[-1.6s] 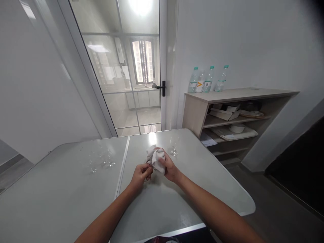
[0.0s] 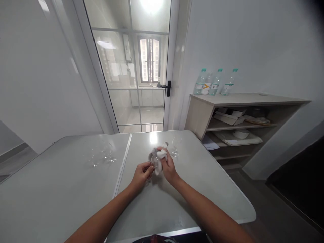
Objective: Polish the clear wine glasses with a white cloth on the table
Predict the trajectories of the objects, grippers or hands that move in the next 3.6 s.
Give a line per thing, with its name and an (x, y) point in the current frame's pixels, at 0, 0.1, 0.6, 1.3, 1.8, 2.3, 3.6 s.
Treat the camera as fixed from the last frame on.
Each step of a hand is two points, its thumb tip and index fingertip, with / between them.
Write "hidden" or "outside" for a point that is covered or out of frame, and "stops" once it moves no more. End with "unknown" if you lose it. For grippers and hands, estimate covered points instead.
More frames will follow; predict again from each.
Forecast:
clear wine glass: (155, 160) (156, 160) (156, 166) (158, 162) (159, 165) (154, 162) (150, 167)
white cloth: (160, 159) (158, 156) (160, 164) (157, 160) (151, 160) (151, 174) (155, 178)
left hand: (155, 167)/(152, 173) (155, 167)/(152, 174) (153, 173)/(152, 175) (155, 166)/(153, 177) (154, 168)/(155, 163) (146, 164)/(146, 161) (154, 166)/(153, 156)
right hand: (160, 156)/(157, 152) (156, 163)/(152, 155) (155, 162)/(159, 166) (163, 154)/(156, 154) (153, 162)/(157, 155) (148, 169)/(151, 168) (153, 171)/(151, 167)

